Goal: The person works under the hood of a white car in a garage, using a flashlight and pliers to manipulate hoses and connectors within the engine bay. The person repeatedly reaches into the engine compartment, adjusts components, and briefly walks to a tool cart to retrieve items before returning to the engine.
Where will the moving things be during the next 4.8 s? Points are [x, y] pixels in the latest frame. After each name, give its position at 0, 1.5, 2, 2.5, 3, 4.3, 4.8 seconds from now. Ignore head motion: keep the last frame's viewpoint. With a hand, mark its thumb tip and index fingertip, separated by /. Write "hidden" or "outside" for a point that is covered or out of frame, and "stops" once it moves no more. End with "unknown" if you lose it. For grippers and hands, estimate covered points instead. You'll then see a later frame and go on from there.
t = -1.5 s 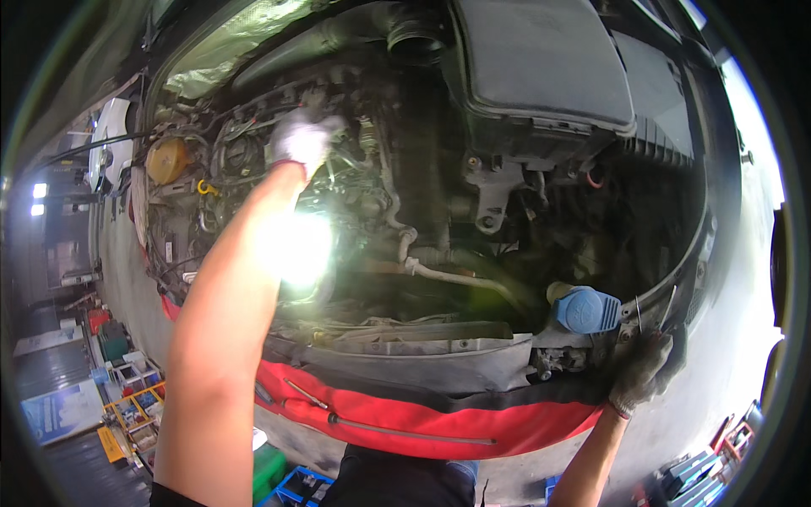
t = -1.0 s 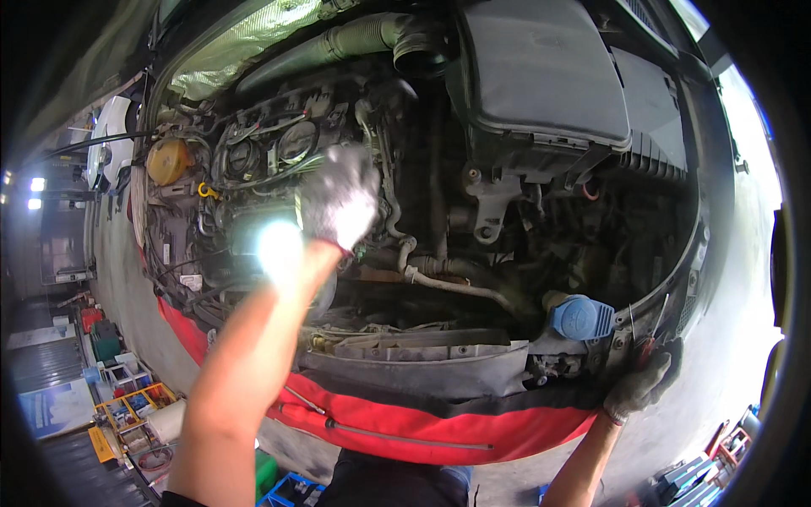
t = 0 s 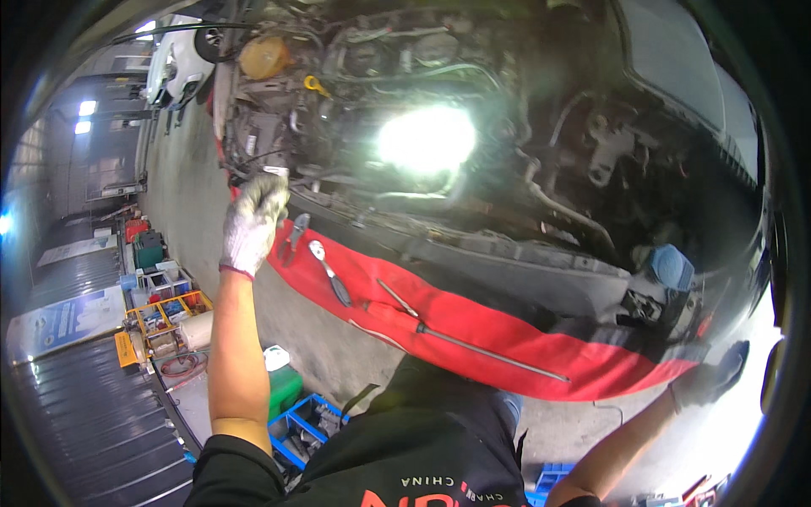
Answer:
black LED work light: [426, 139] [425, 149] [416, 154] [417, 131] [417, 110] [388, 106] [388, 106]
slip-joint pliers with black and orange handles: [295, 236] [507, 194] [513, 164] [522, 167] [507, 148] [521, 128] [537, 130]
left hand: [280, 194]/[284, 186] [411, 168]/[408, 132] [372, 160]/[392, 127] [361, 133]/[383, 112] [420, 103]/[417, 96] [509, 115]/[513, 120] [522, 125]/[522, 128]
right hand: [733, 360]/[742, 346] [482, 223]/[477, 207] [506, 165]/[491, 164] [514, 172]/[498, 171] [510, 153]/[488, 141] [534, 125]/[504, 111] [567, 132]/[530, 118]

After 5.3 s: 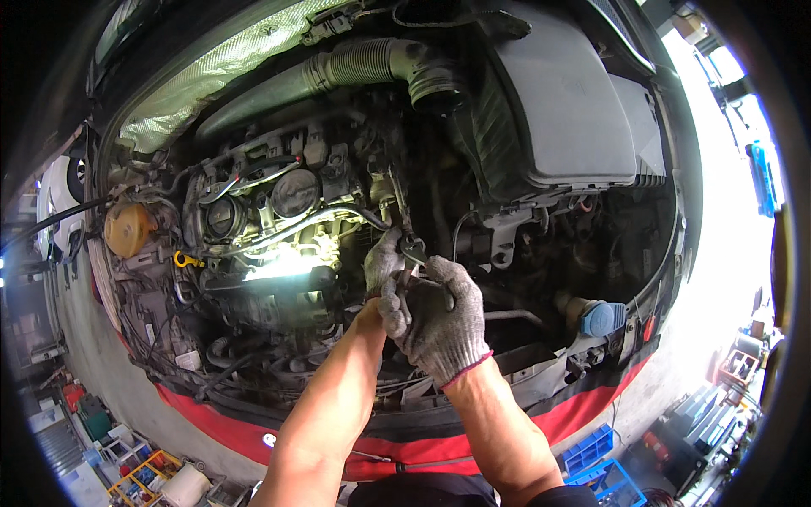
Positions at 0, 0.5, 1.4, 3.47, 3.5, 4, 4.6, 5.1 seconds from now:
slip-joint pliers with black and orange handles: [422, 264] [415, 265] [508, 428] [511, 427] [518, 425] [511, 426] [500, 427] [500, 427]
left hand: [402, 229]/[409, 235] [424, 254]/[418, 253] [419, 234]/[405, 241] [422, 235]/[405, 230] [426, 239]/[408, 229] [375, 241]/[385, 237] [374, 247]/[376, 240] [410, 238]/[406, 229]
right hand: [440, 258]/[399, 265] [452, 250]/[411, 252] [517, 443]/[522, 412] [524, 430]/[538, 405] [527, 429]/[543, 405] [400, 226]/[423, 234] [410, 224]/[419, 237] [429, 212]/[412, 230]

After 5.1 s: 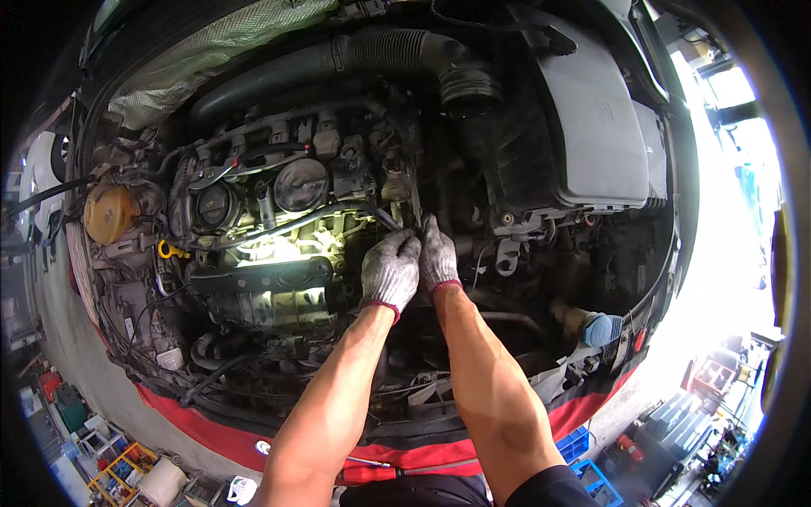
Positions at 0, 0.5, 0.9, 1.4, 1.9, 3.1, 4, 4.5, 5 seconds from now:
slip-joint pliers with black and orange handles: [521, 438] [521, 438] [521, 438] [521, 438] [521, 438] [502, 451] [457, 246] [454, 241] [440, 250]
left hand: [413, 240]/[408, 231] [400, 247]/[394, 235] [373, 303]/[369, 285] [326, 310]/[327, 298] [329, 322]/[331, 308] [456, 432]/[453, 424] [475, 240]/[483, 244] [446, 239]/[451, 246] [433, 247]/[420, 234]
right hand: [431, 213]/[410, 230] [421, 219]/[405, 237] [390, 224]/[416, 235] [397, 223]/[402, 234] [399, 236]/[401, 240] [524, 445]/[524, 435] [485, 287]/[494, 258] [490, 280]/[480, 236] [477, 285]/[479, 259]

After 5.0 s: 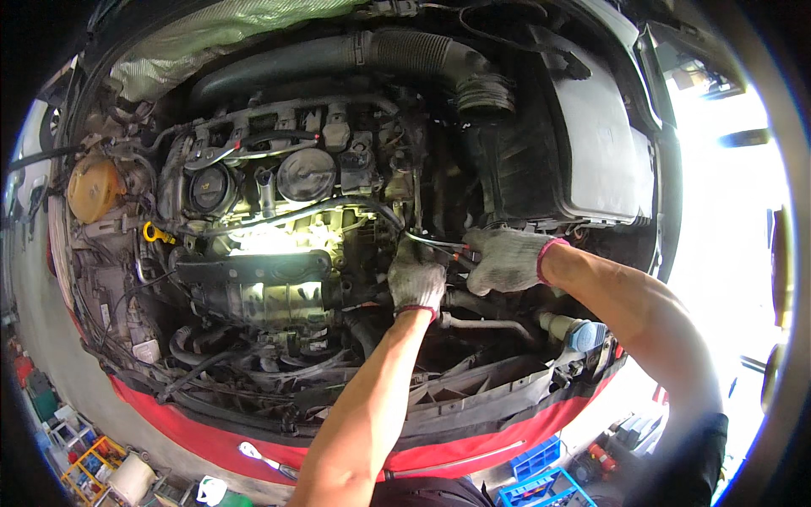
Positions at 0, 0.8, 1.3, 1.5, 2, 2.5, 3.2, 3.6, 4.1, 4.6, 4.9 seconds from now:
slip-joint pliers with black and orange handles: [454, 250] [426, 246] [462, 249] [458, 248] [453, 254] [449, 252] [449, 247] [441, 247] [512, 290] [597, 441] [525, 442]
left hand: [429, 249]/[415, 235] [435, 236]/[427, 231] [432, 238]/[425, 241] [430, 241]/[415, 244] [433, 246]/[405, 245] [453, 242]/[443, 235] [474, 239]/[455, 229] [458, 232]/[445, 222] [442, 243]/[437, 232] [413, 235]/[409, 237] [412, 235]/[389, 234]
right hand: [479, 287]/[479, 263] [438, 283]/[458, 283] [491, 269]/[481, 240] [490, 277]/[475, 242] [483, 279]/[472, 256] [459, 274]/[481, 274] [458, 286]/[478, 287] [448, 281]/[477, 268] [546, 332]/[539, 321] [600, 471]/[579, 464] [542, 466]/[521, 467]

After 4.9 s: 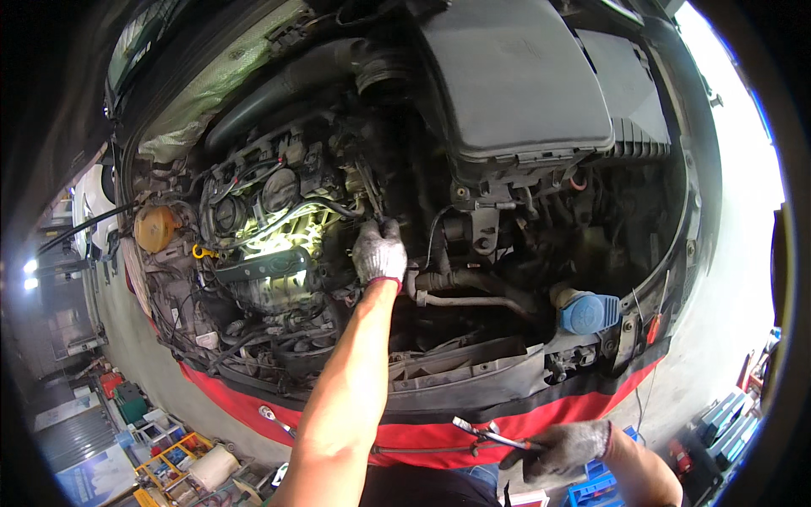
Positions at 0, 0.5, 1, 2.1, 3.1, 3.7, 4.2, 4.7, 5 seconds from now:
slip-joint pliers with black and orange handles: [504, 440] [494, 417] [493, 415] [495, 416] [494, 416] [422, 314] [422, 249] [422, 251] [412, 253]
left hand: [393, 220]/[376, 223] [393, 221]/[372, 226] [377, 206]/[360, 218] [367, 223]/[377, 223] [374, 272]/[369, 262] [426, 281]/[434, 294] [426, 228]/[435, 233] [428, 231]/[436, 235] [421, 233]/[428, 230]
right hand: [531, 474]/[512, 469] [519, 429]/[522, 415] [522, 422]/[523, 408] [526, 422]/[524, 409] [518, 432]/[522, 417] [428, 365]/[426, 366] [429, 294]/[435, 267] [418, 298]/[434, 275] [406, 295]/[421, 255]

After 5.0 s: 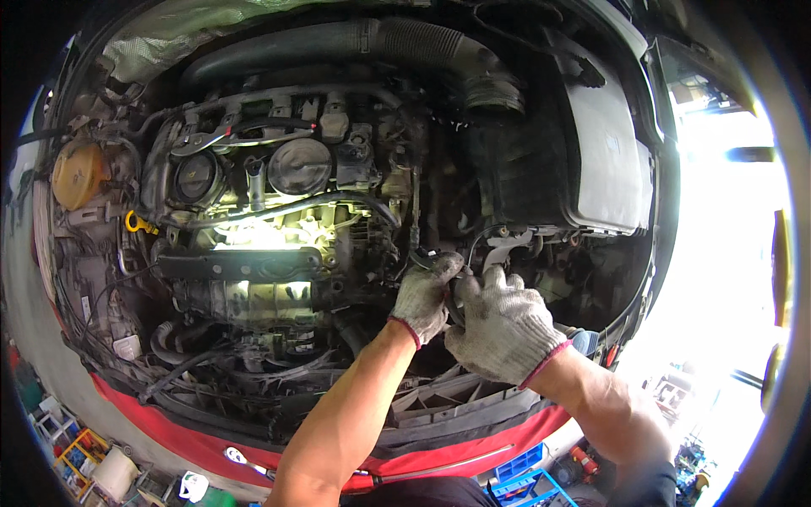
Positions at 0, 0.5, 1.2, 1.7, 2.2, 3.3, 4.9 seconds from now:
slip-joint pliers with black and orange handles: [452, 279] [473, 262] [454, 246] [459, 254] [457, 278] [444, 269] [385, 255]
left hand: [454, 258]/[459, 256] [449, 264]/[444, 264] [415, 263]/[407, 259] [416, 267]/[407, 261] [417, 241]/[400, 237] [420, 262]/[426, 255] [361, 247]/[353, 254]
right hand: [462, 326]/[475, 285] [520, 281]/[490, 249] [506, 259]/[500, 254] [507, 269]/[504, 261] [491, 321]/[490, 305] [428, 320]/[441, 308] [337, 265]/[334, 258]

